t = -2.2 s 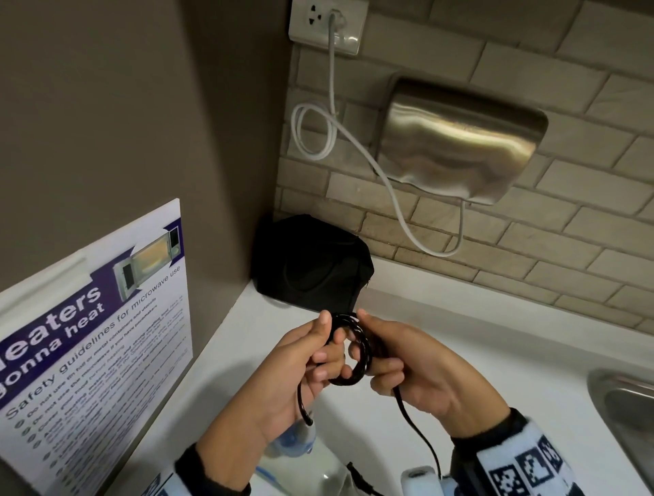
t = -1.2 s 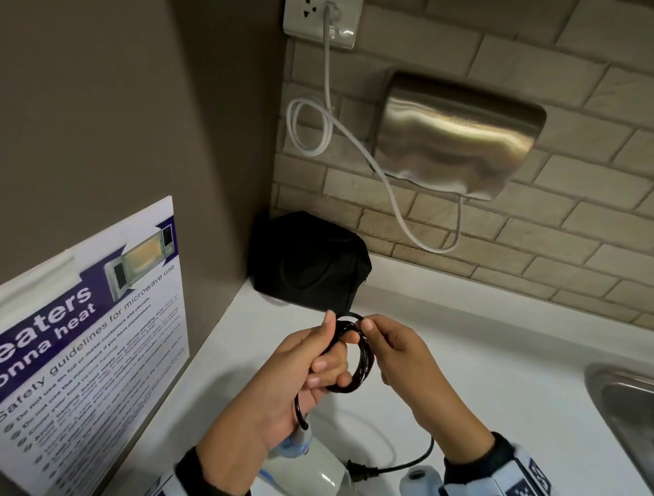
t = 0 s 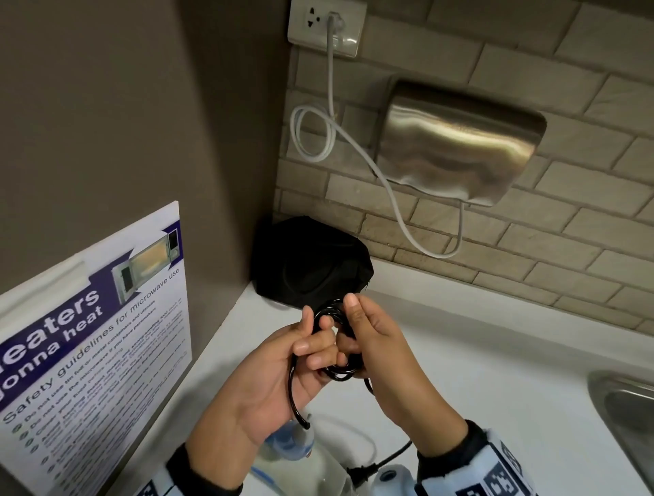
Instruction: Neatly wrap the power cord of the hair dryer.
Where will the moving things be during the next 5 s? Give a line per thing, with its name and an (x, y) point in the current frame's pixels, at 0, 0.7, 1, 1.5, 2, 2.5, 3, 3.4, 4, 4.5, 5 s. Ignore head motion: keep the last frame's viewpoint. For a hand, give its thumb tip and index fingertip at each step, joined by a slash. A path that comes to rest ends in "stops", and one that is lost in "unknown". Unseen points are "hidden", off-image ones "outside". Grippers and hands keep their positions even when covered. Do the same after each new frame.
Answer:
white and blue hair dryer: (298, 466) (287, 456) (285, 457) (290, 449) (295, 447) (291, 445) (294, 446) (287, 447) (295, 444) stops
black power cord: (335, 343) (291, 325) (292, 327) (319, 345) (323, 339) (307, 333) (322, 342) (304, 338) (320, 344) (327, 347) (335, 352)
left hand: (311, 305)/(330, 323) (276, 300)/(291, 304) (286, 299)/(303, 297) (312, 307)/(344, 337) (314, 303)/(330, 319) (291, 296)/(303, 317) (307, 306)/(318, 327) (290, 297)/(299, 325) (303, 309)/(308, 335) (308, 315)/(321, 340) (321, 316)/(343, 334)
right hand: (347, 295)/(335, 326) (337, 383)/(317, 356) (344, 404)/(320, 383) (343, 305)/(341, 314) (339, 313)/(329, 330) (349, 331)/(329, 345) (333, 302)/(315, 330) (333, 325)/(329, 355) (355, 313)/(337, 316) (356, 309)/(351, 308) (332, 333)/(324, 330)

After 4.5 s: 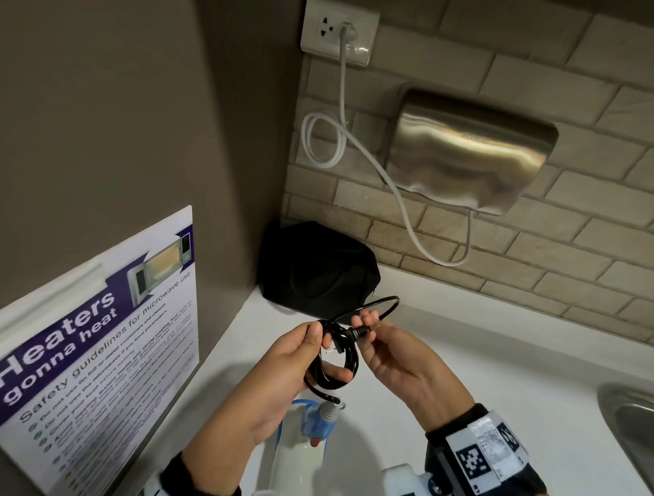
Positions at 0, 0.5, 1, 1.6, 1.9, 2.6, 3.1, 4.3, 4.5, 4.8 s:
white and blue hair dryer: (304, 451) (305, 451) (305, 451) (301, 449) (299, 448) (290, 448) (298, 450) (300, 450) stops
black power cord: (335, 354) (342, 359) (337, 354) (324, 344) (317, 334) (292, 322) (318, 341) (323, 343) (326, 344) (335, 353)
left hand: (317, 321)/(329, 347) (330, 323)/(351, 341) (324, 319)/(344, 328) (302, 309)/(333, 322) (294, 309)/(324, 319) (267, 294)/(294, 310) (296, 308)/(336, 336) (302, 319)/(332, 326) (303, 318)/(333, 327) (310, 320)/(343, 325)
right hand: (364, 316)/(359, 314) (340, 340)/(332, 336) (351, 320)/(329, 329) (321, 343)/(308, 329) (347, 357)/(317, 319) (363, 362)/(345, 366) (369, 339)/(355, 341) (329, 359)/(322, 345) (328, 355)/(324, 347) (318, 353)/(318, 329)

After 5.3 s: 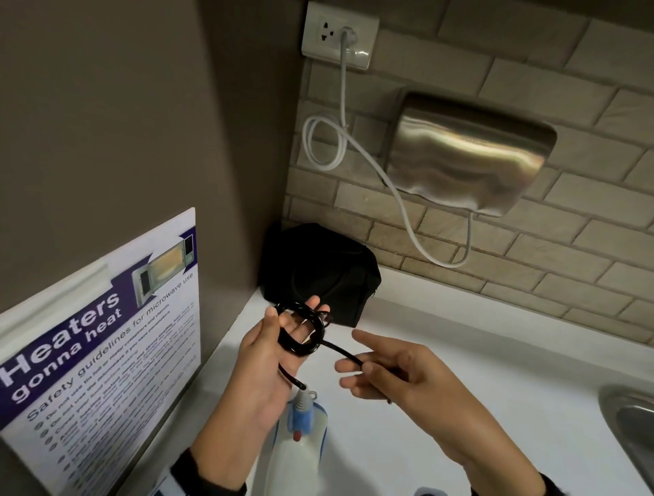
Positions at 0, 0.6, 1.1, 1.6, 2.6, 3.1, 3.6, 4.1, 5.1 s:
black power cord: (300, 329) (298, 326) (307, 333) (319, 338) (326, 341) (328, 336) (301, 334) (287, 330) (297, 335)
left hand: (273, 305)/(306, 317) (268, 303)/(300, 298) (280, 308)/(312, 303) (297, 314)/(334, 318) (298, 312)/(328, 326) (293, 313)/(326, 312) (325, 314)/(319, 316) (304, 306)/(305, 296) (295, 300)/(307, 303)
right hand: (368, 363)/(352, 335) (342, 371)/(336, 391) (356, 372)/(351, 366) (359, 337)/(341, 335) (328, 361)/(315, 350) (323, 366)/(311, 354) (330, 372)/(312, 365) (333, 393)/(319, 389) (326, 371)/(312, 369)

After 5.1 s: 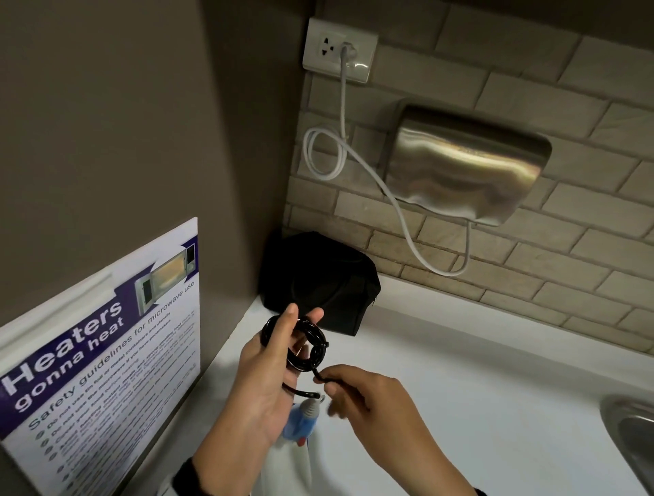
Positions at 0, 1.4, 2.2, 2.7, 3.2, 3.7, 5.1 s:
white and blue hair dryer: (289, 454) (299, 449) (301, 447) (304, 449) (304, 448) (305, 450) (300, 450)
black power cord: (297, 344) (330, 352) (334, 351) (339, 358) (337, 354) (337, 357) (334, 350)
left hand: (295, 308)/(307, 311) (329, 337)/(331, 319) (323, 333)/(331, 324) (329, 338)/(331, 319) (330, 335)/(333, 319) (330, 335)/(333, 319) (321, 325)/(322, 312)
right hand: (326, 380)/(312, 378) (338, 344)/(331, 329) (339, 340)/(341, 321) (348, 341)/(335, 335) (348, 356)/(347, 324) (348, 350)/(370, 300) (342, 352)/(372, 288)

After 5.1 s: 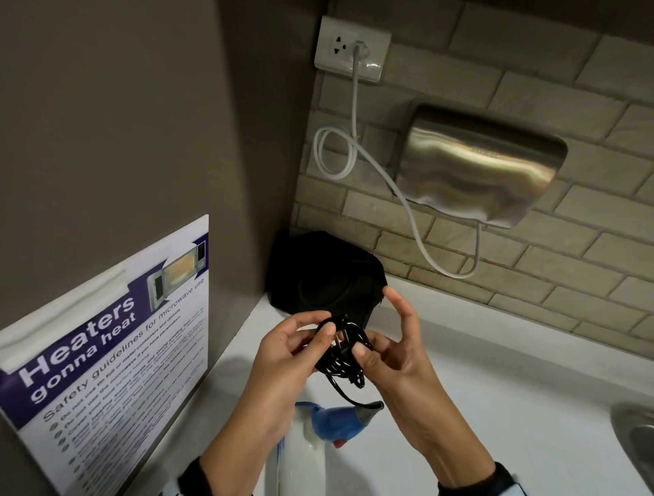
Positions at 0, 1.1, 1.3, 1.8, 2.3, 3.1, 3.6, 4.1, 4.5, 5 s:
white and blue hair dryer: (308, 449) (337, 461) (340, 463) (329, 460) (327, 456) (344, 438) (359, 460) (364, 458) (369, 461) (345, 446)
black power cord: (342, 350) (355, 350) (358, 342) (366, 334) (385, 337) (405, 343) (381, 379) stops
left hand: (330, 325)/(331, 312) (353, 337)/(341, 337) (350, 327)/(337, 331) (356, 300)/(346, 302) (354, 332)/(356, 313) (345, 408)/(326, 387) (362, 427)/(353, 416) (362, 428)/(345, 418) (347, 411)/(338, 408) (301, 407)/(298, 401)
right hand: (351, 352)/(382, 289) (366, 349)/(360, 306) (373, 355)/(363, 306) (364, 335)/(369, 298) (378, 329)/(374, 314) (410, 343)/(419, 348) (392, 380)/(395, 382) (397, 388)/(393, 385) (407, 377)/(406, 369) (362, 314)/(372, 282)

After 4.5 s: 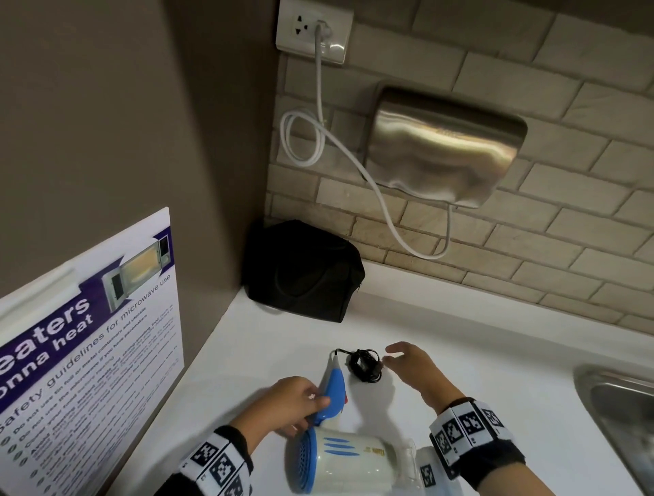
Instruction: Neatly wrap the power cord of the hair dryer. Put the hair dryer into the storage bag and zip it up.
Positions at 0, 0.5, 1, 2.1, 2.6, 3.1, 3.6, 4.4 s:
white and blue hair dryer: (342, 442) (315, 430) stops
black storage bag: (304, 270) (299, 266) (298, 271) (246, 377) (252, 379) (248, 384) (243, 384) (248, 386)
left hand: (328, 396)/(320, 394) (282, 396)/(279, 391) (270, 383)/(269, 373) (255, 351)/(259, 306) (246, 350)/(246, 340) (242, 350)/(243, 342) (238, 340)/(235, 339) (245, 345)/(247, 355)
right hand: (386, 358)/(385, 351) (340, 300)/(348, 268) (343, 285)/(340, 276) (330, 337)/(314, 336) (316, 307)/(308, 319) (310, 312)/(317, 311) (293, 305)/(289, 301) (307, 316)/(304, 321)

